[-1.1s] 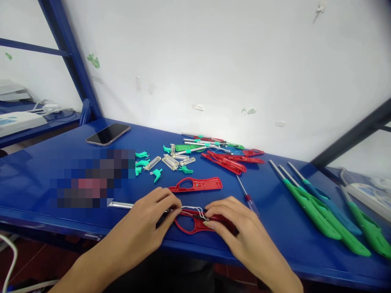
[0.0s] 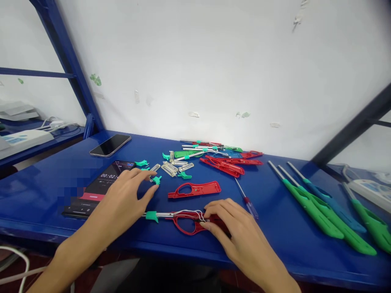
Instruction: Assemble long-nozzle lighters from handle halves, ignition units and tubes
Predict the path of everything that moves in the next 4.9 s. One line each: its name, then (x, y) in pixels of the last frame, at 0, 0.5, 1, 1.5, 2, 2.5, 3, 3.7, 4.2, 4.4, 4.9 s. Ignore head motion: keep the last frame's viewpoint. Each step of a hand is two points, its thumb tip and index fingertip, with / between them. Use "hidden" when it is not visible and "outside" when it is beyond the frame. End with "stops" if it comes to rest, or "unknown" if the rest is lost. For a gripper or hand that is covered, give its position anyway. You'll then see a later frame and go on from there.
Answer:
metal nozzle tube with green collar and wires: (148, 215) (148, 215) (148, 215) (148, 215) (148, 215) (137, 216) (137, 216) (136, 217) (137, 218) stops
green plastic trigger: (156, 180) (166, 182) (171, 208) (182, 212) (188, 217) (193, 221) (196, 226) (195, 225) (194, 223) stops
left hand: (158, 184)/(157, 176) (166, 184)/(166, 178) (168, 202)/(177, 197) (182, 212)/(189, 204) (187, 214)/(194, 213) (189, 218)/(197, 215) (191, 226)/(197, 224) (185, 220)/(195, 219) (183, 218)/(197, 218) (185, 218)/(197, 216) (185, 218)/(195, 215)

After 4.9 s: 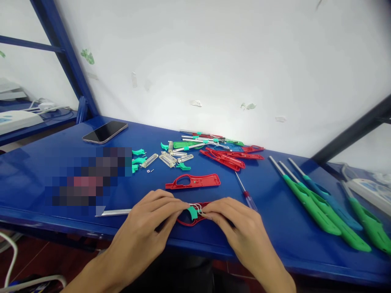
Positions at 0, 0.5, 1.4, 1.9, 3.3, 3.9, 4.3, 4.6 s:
left hand: (182, 210)/(193, 208) (178, 206)/(192, 207) (171, 206)/(191, 208) (170, 205)/(191, 206) (178, 206)/(191, 206) (176, 207)/(189, 209) (173, 206)/(182, 214) (174, 207)/(183, 214)
right hand: (208, 212)/(201, 218) (207, 212)/(200, 216) (207, 213)/(199, 216) (207, 211)/(199, 215) (212, 205)/(203, 208) (204, 205)/(196, 208) (207, 205)/(198, 209) (209, 204)/(197, 205)

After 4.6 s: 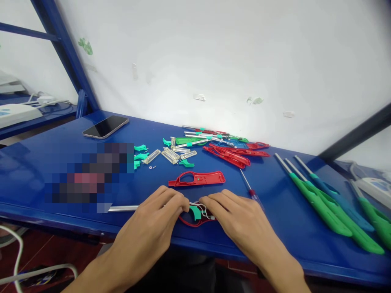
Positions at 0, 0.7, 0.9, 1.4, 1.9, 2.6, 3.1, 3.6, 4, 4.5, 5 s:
red lighter handle half: (203, 214) (204, 214) (205, 215) (206, 216) (206, 216) (207, 217) (207, 218) (207, 218) (206, 219) (208, 220) (208, 223)
metal nozzle tube with green collar and wires: (134, 208) (134, 209) (135, 207) (136, 209) (136, 210) (138, 209) (144, 207) (145, 205) (145, 205) (128, 203) (129, 203)
left hand: (178, 205)/(187, 213) (179, 207)/(195, 206) (177, 208)/(200, 207) (181, 218)/(203, 206) (189, 227)/(206, 214) (188, 225)/(205, 217) (174, 211)/(184, 200) (168, 205)/(178, 213) (172, 210)/(178, 214) (178, 203)/(192, 206) (172, 205)/(194, 210)
right hand: (214, 202)/(201, 203) (215, 205)/(206, 198) (216, 216)/(212, 212) (218, 219)/(209, 222) (218, 220)/(208, 222) (218, 227)/(211, 229) (215, 227)/(210, 220) (213, 226)/(209, 217) (213, 228)/(209, 213) (223, 213)/(213, 206) (219, 210)/(215, 215)

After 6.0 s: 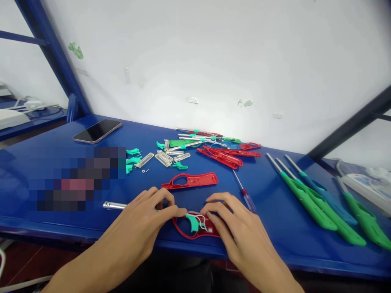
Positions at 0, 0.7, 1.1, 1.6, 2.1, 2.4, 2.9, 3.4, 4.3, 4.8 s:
red lighter handle half: (202, 225) (202, 226) (202, 227) (202, 226) (202, 226) (202, 228) (202, 228) (204, 218) (198, 216) (198, 216)
metal nozzle tube with green collar and wires: (123, 207) (123, 207) (122, 207) (123, 207) (123, 207) (124, 206) (125, 205) (120, 209) (91, 214) (135, 215)
clear plastic fuel tank: hidden hidden hidden hidden hidden hidden hidden (163, 157) (163, 157) (166, 146)
left hand: (154, 213)/(188, 215) (155, 212)/(189, 213) (155, 212)/(188, 214) (155, 214)/(188, 215) (157, 213)/(190, 213) (155, 213)/(189, 218) (153, 214)/(189, 217) (156, 213)/(188, 209) (156, 196)/(171, 192) (136, 172)/(138, 173)
right hand: (213, 215)/(201, 217) (210, 215)/(205, 220) (210, 218)/(201, 216) (217, 214)/(207, 220) (213, 217)/(208, 225) (213, 220)/(209, 229) (214, 221)/(208, 230) (229, 202)/(223, 200) (162, 160)/(166, 157) (169, 146)/(171, 144)

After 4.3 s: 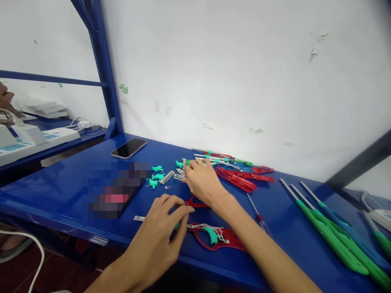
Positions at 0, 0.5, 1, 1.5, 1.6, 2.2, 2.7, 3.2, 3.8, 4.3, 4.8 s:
metal nozzle tube with green collar and wires: (143, 219) (170, 223) stops
clear plastic fuel tank: (181, 173) (186, 165) (187, 158) (227, 169) (221, 174) (188, 189) (191, 192) (191, 191) (197, 192) (200, 192) (194, 199)
small white valve lever: (166, 187) (171, 190) (176, 193) (182, 197) (184, 199) (177, 210) (179, 205) (178, 203) (182, 199) (184, 196) (178, 206)
left hand: (182, 210)/(194, 208) (162, 186)/(162, 187) (166, 184)/(163, 193) (183, 194)/(179, 202) (186, 197)/(180, 207) (178, 207)/(175, 218) (183, 202)/(177, 217) (181, 200)/(177, 214) (172, 200)/(163, 218) (175, 197)/(170, 200) (171, 193)/(168, 192)
right hand: (183, 177)/(186, 174) (191, 165)/(192, 163) (192, 161)/(189, 161) (228, 178)/(228, 179) (217, 181)/(221, 182) (179, 194)/(183, 195) (180, 200)/(187, 197) (180, 195)/(186, 197) (190, 190)/(196, 188) (191, 188)/(188, 192) (183, 193)/(180, 202)

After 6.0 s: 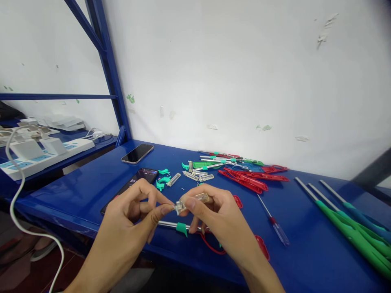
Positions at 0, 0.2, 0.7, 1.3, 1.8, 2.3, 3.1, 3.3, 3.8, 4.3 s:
red lighter handle half: (223, 246) (223, 246) (223, 246) (223, 246) (223, 246) (223, 246) (223, 246) (252, 237) (252, 240) (253, 240)
metal nozzle tube with green collar and wires: (171, 225) (171, 225) (171, 225) (171, 225) (171, 225) (171, 225) (171, 225) (193, 221) (196, 222) (196, 222)
clear plastic fuel tank: (193, 202) (190, 204) (186, 207) (187, 203) (264, 181) (287, 203) (273, 203) (255, 221) (250, 227) (249, 228)
small white valve lever: (177, 209) (174, 213) (171, 218) (172, 213) (243, 179) (269, 206) (258, 206) (241, 221) (236, 228) (235, 226)
left hand: (174, 200)/(151, 212) (167, 204)/(136, 226) (158, 209)/(124, 239) (166, 204)/(130, 230) (194, 217)/(192, 217) (229, 224)/(231, 230) (221, 219)/(229, 217) (221, 221)/(231, 219) (225, 227)/(236, 231) (225, 227)/(237, 232)
right hand: (181, 196)/(181, 205) (178, 200)/(179, 207) (176, 203)/(176, 208) (176, 201)/(179, 206) (251, 171)/(251, 184) (278, 201)/(273, 206) (266, 194)/(266, 215) (248, 197)/(262, 234) (244, 206)/(260, 244) (243, 207)/(258, 244)

